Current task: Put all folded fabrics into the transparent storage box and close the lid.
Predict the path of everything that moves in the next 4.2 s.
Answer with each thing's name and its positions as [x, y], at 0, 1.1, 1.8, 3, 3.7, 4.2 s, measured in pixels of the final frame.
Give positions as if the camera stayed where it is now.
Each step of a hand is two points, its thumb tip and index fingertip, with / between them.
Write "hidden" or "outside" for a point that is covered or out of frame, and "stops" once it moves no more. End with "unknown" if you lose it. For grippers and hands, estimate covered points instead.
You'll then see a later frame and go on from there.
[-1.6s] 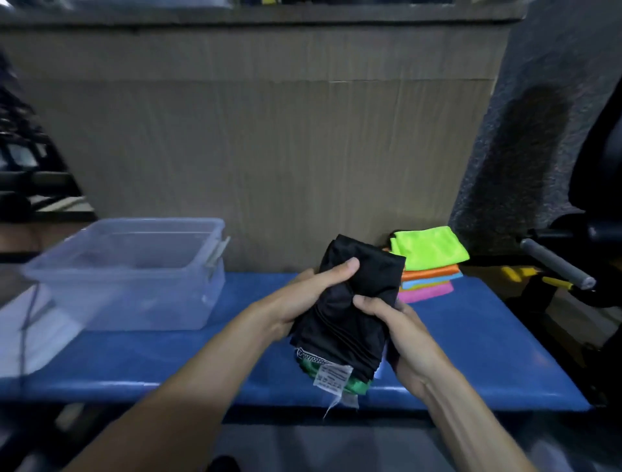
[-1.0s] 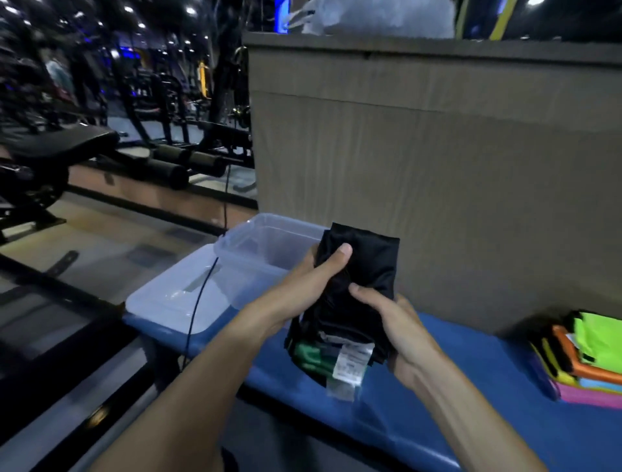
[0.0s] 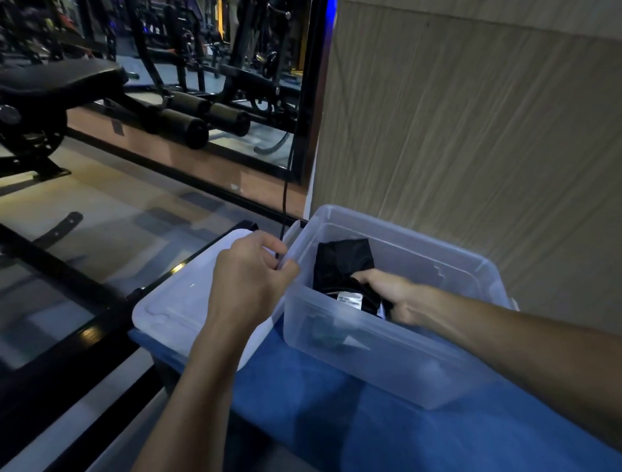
folded fabric stack with black top: [342, 287] [339, 290] [337, 274] stops
left hand: [289, 258]/[282, 252] [289, 255]/[288, 252] [369, 257]/[368, 248] outside outside outside
right hand: [346, 287]/[344, 291] [339, 288]/[348, 299] [368, 268]/[387, 280] outside outside outside

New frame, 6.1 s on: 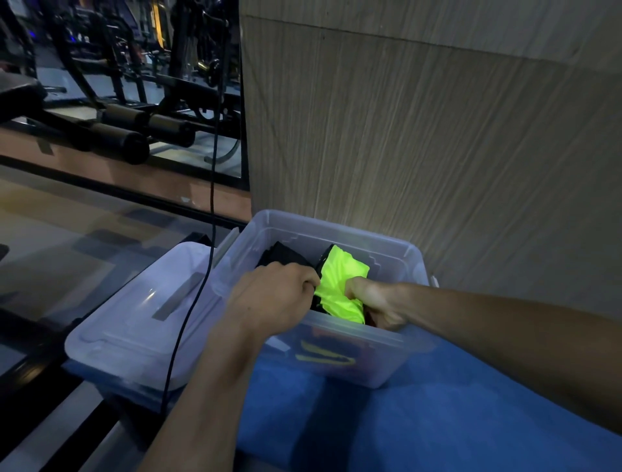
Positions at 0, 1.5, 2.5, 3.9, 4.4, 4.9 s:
colorful folded fabric stack with neon green top: [342, 290] [336, 288] [538, 466] stops
transparent storage box: [328, 297] [328, 297] [351, 317] [498, 416] stops
white box lid with gray handle: [155, 311] [155, 311] [155, 311] [176, 306] [26, 255] [90, 137]
left hand: [303, 278]/[321, 280] [316, 278]/[320, 293] [286, 287]/[291, 283] [109, 346]/[94, 366] outside outside
right hand: [346, 291]/[353, 311] [319, 294]/[326, 263] [322, 330]/[335, 322] [261, 361]/[262, 343] [252, 384]/[252, 354] [545, 360]/[537, 343]

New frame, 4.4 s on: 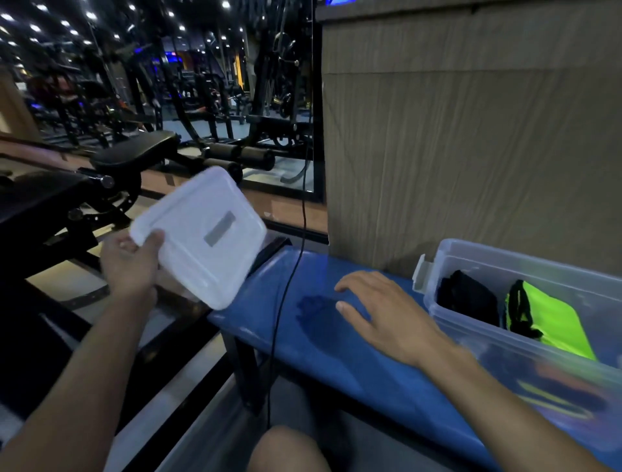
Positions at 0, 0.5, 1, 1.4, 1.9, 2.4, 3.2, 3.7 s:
white box lid with gray handle: [202, 236] [264, 160] [438, 226] [558, 299] [543, 294] [533, 308] [528, 301] [540, 306]
left hand: [159, 229]/[143, 233] [164, 185]/[144, 193] [313, 178]/[299, 170] [464, 245]/[467, 255] [456, 271]/[452, 253] [452, 272]/[454, 262] [449, 267]/[443, 263] [529, 301]/[495, 270]
right hand: [339, 302]/[336, 294] [532, 273]/[529, 264] outside outside outside outside outside outside/[617, 312]

